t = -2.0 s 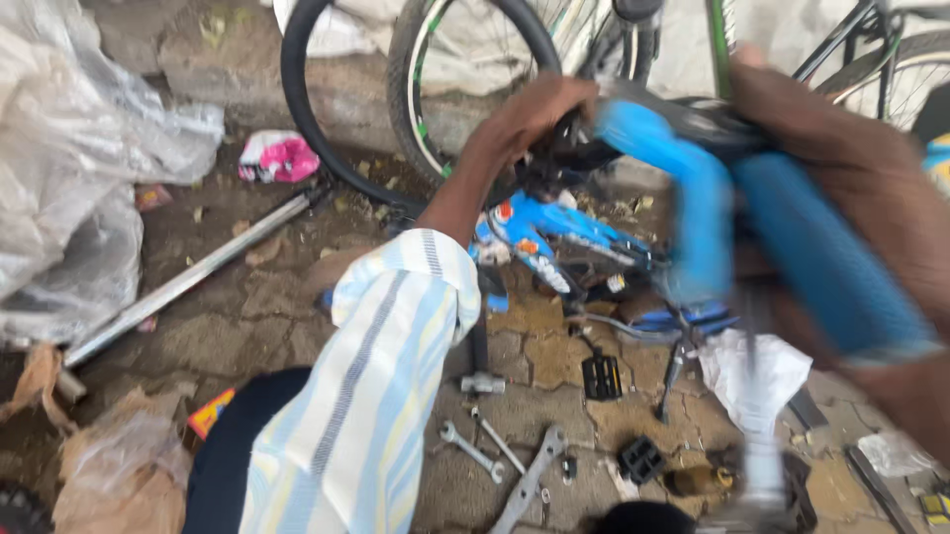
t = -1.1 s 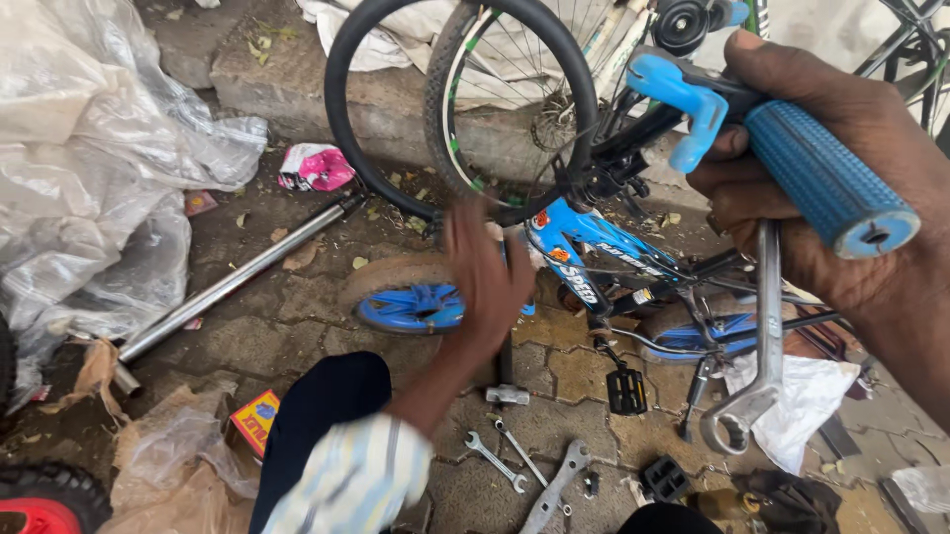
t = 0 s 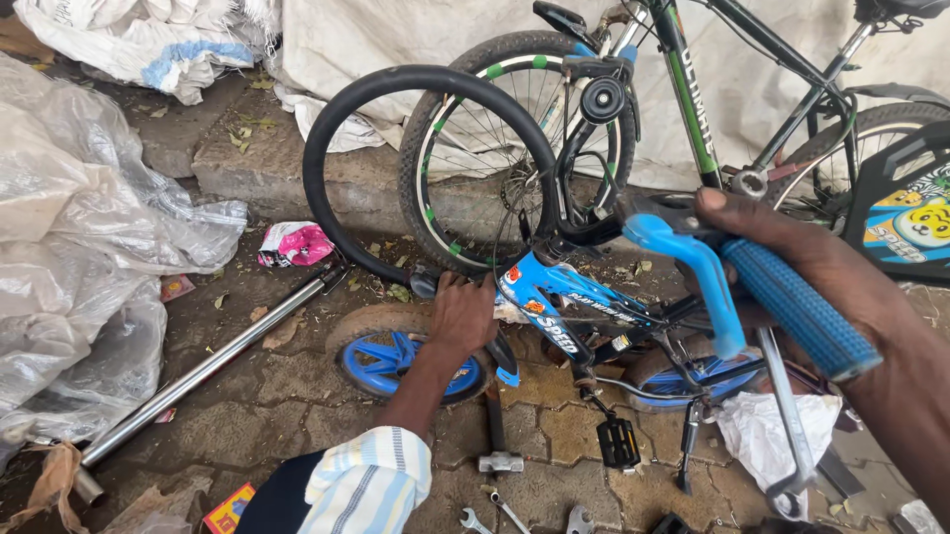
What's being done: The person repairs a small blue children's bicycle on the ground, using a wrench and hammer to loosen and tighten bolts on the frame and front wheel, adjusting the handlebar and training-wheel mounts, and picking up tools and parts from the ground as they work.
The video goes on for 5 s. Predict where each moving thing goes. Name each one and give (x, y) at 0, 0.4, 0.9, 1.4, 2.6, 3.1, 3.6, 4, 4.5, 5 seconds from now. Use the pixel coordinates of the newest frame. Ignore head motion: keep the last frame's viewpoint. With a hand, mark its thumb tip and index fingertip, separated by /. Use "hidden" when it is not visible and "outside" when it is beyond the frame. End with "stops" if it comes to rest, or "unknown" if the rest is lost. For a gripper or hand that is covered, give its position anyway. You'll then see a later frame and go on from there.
small blue children's bicycle: (591, 309) (592, 308) (588, 309) (589, 311) (589, 313) (590, 313) (590, 329) (584, 345) stops
long silver ring wrench: (770, 349) (769, 354) (636, 216) (614, 221) (615, 221) (615, 218) (616, 235) hidden hidden hidden
left hand: (487, 318)/(486, 286) (488, 323)/(485, 286) (489, 317)/(488, 290) (490, 315)/(492, 290) (491, 320)/(493, 290) (492, 310)/(490, 287) (501, 323)/(495, 319) (493, 365)/(491, 348) (495, 388)/(481, 336) (630, 201)/(625, 153)
right hand: (714, 207)/(703, 253) (763, 188)/(698, 246) (626, 225)/(632, 210) (616, 216)/(621, 231) (609, 222)/(612, 216) (601, 209)/(604, 239) (607, 233)/(618, 246) (614, 256)/(625, 257) (591, 278)/(612, 254) (600, 274)/(610, 250)

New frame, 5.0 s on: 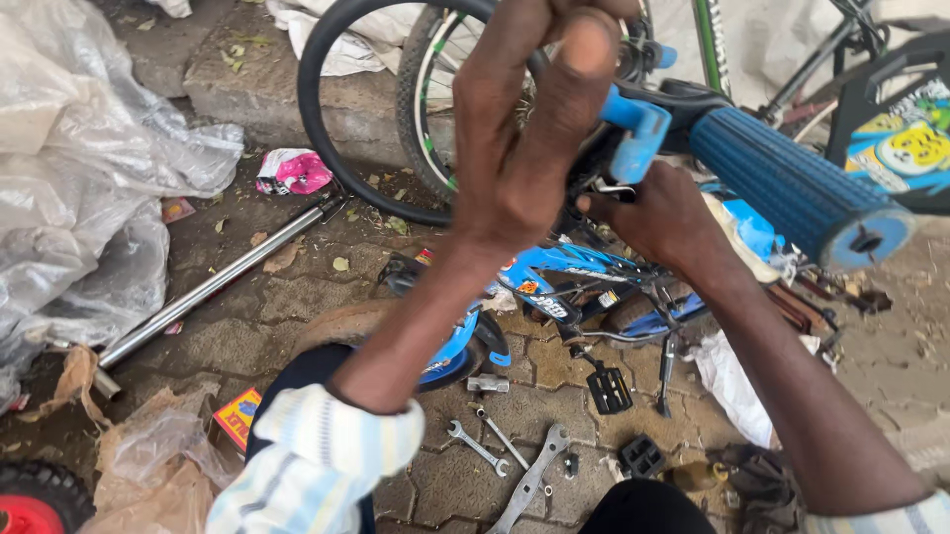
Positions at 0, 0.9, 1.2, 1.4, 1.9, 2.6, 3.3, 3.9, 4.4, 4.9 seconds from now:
left hand: (590, 95)/(598, 54) (943, 396)/(935, 342) (949, 418)/(941, 363) (949, 431)/(941, 375) outside outside outside outside unknown
right hand: (588, 205)/(600, 181) (603, 203)/(609, 190) (619, 197)/(617, 204) (624, 181)/(626, 197) (623, 185)/(629, 212) (641, 200)/(626, 185) (616, 212)/(613, 199) (626, 198)/(634, 217) (655, 197)/(640, 187) (626, 199)/(648, 220)

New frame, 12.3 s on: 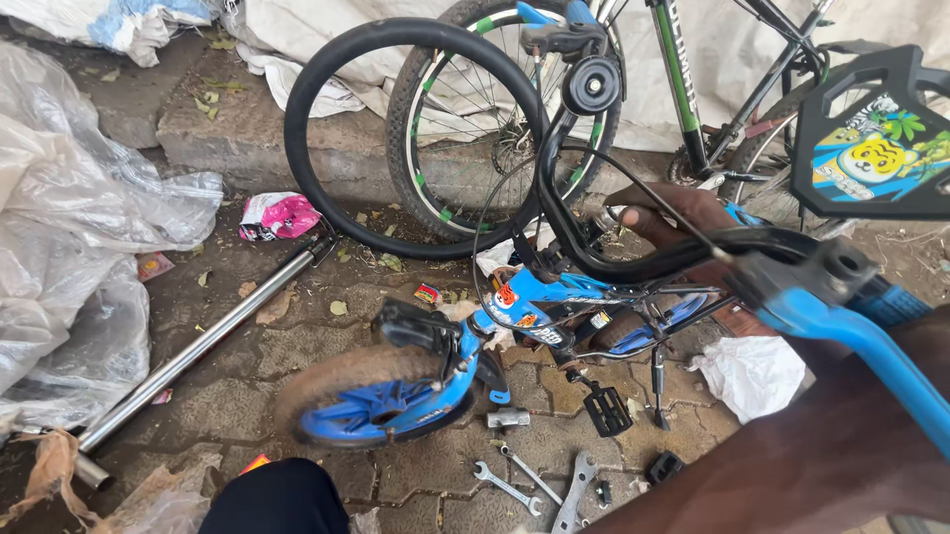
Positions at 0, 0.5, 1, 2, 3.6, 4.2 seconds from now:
small blue children's bicycle: (564, 303) (559, 291) (554, 302) (546, 305) (539, 304) (538, 302)
long silver ring wrench: (620, 215) (612, 196) hidden hidden hidden (593, 217)
right hand: (617, 208)/(616, 205) (616, 195)/(611, 199) (594, 206)/(594, 204) (580, 207)/(589, 210) (593, 219)/(604, 233) (602, 218)/(595, 200)

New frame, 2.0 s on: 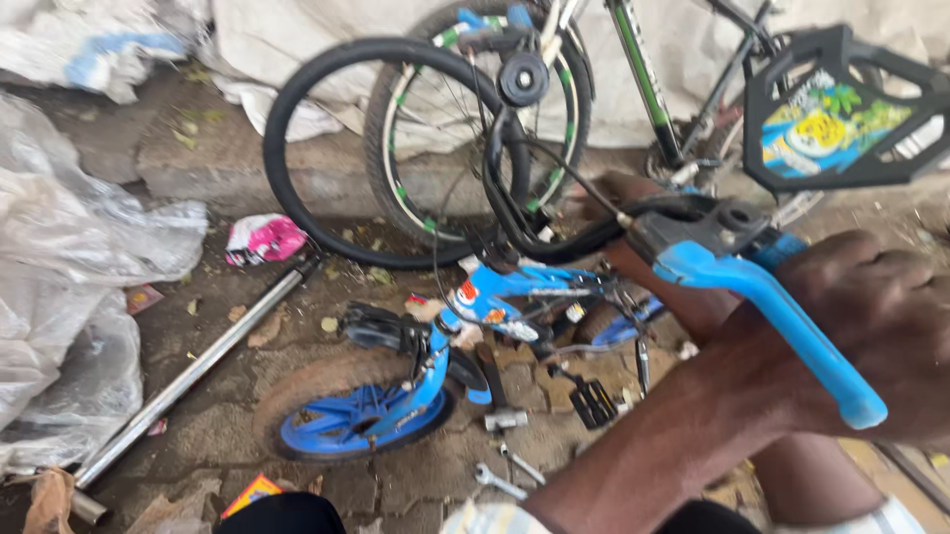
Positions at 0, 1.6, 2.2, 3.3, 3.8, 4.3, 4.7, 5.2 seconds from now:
small blue children's bicycle: (531, 297) (526, 298) (524, 295) (532, 291) (499, 285) (495, 286) (492, 287) (512, 257)
long silver ring wrench: hidden hidden (570, 210) (577, 203) (620, 263) (677, 342) (739, 428) (752, 346)
left hand: (942, 388)/(900, 363) (934, 422)/(891, 376) (932, 411)/(892, 364) unknown
right hand: (556, 201)/(565, 204) (570, 213)/(582, 225) (577, 209)/(570, 193) (578, 208)/(583, 193) (568, 168)/(556, 175) (506, 265)/(498, 270) (514, 371)/(505, 380) (679, 241)/(660, 255)

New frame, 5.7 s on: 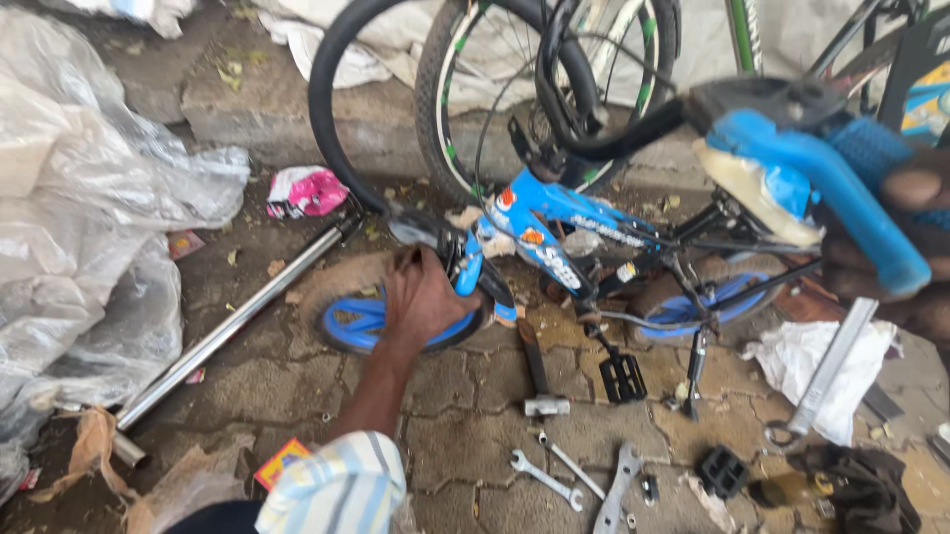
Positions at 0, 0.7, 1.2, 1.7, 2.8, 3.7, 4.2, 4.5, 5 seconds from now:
small blue children's bicycle: (576, 237) (578, 234) (578, 241) (584, 235) (583, 237) (582, 224) (585, 283) (592, 285) (592, 240)
long silver ring wrench: (834, 356) (848, 353) (800, 356) (843, 351) (835, 357) hidden hidden outside outside
left hand: (476, 293)/(429, 245) (481, 294)/(429, 248) (484, 295)/(430, 239) (488, 291)/(435, 235) (497, 298)/(439, 245) (446, 322)/(412, 278) (421, 317)/(383, 263) (427, 318)/(387, 281) (468, 343)/(389, 290)
right hand: (893, 166)/(869, 187) (884, 159)/(857, 192) (868, 89)/(832, 137) (890, 152)/(863, 194) (910, 151)/(869, 189) unknown

